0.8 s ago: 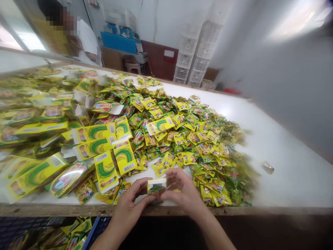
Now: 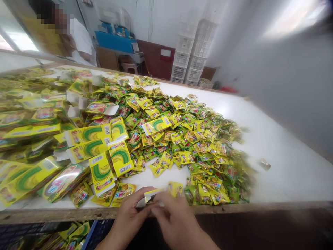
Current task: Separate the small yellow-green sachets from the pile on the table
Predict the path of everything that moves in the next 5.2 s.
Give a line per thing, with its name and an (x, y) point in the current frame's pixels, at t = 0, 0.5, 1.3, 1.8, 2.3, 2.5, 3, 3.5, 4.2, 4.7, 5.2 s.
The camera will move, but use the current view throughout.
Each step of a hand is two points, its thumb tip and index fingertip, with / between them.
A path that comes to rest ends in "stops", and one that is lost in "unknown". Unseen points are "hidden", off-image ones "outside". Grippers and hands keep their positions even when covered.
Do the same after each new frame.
left hand: (155, 202)/(156, 190) (156, 199)/(158, 189) (148, 193)/(153, 188) (148, 197)/(151, 187) (149, 197)/(151, 187) (149, 198)/(150, 188) (147, 203)/(153, 198) (148, 206)/(156, 199) (153, 199)/(154, 185) (154, 194)/(155, 174) (148, 191)/(151, 181)
right hand: (158, 209)/(154, 206) (170, 197)/(164, 191) (161, 194)/(157, 190) (163, 191)/(160, 191) (162, 192)/(159, 195) (162, 193)/(159, 196) (161, 200)/(158, 203) (162, 199)/(157, 206) (158, 201)/(161, 200) (156, 193)/(157, 193) (153, 190)/(147, 189)

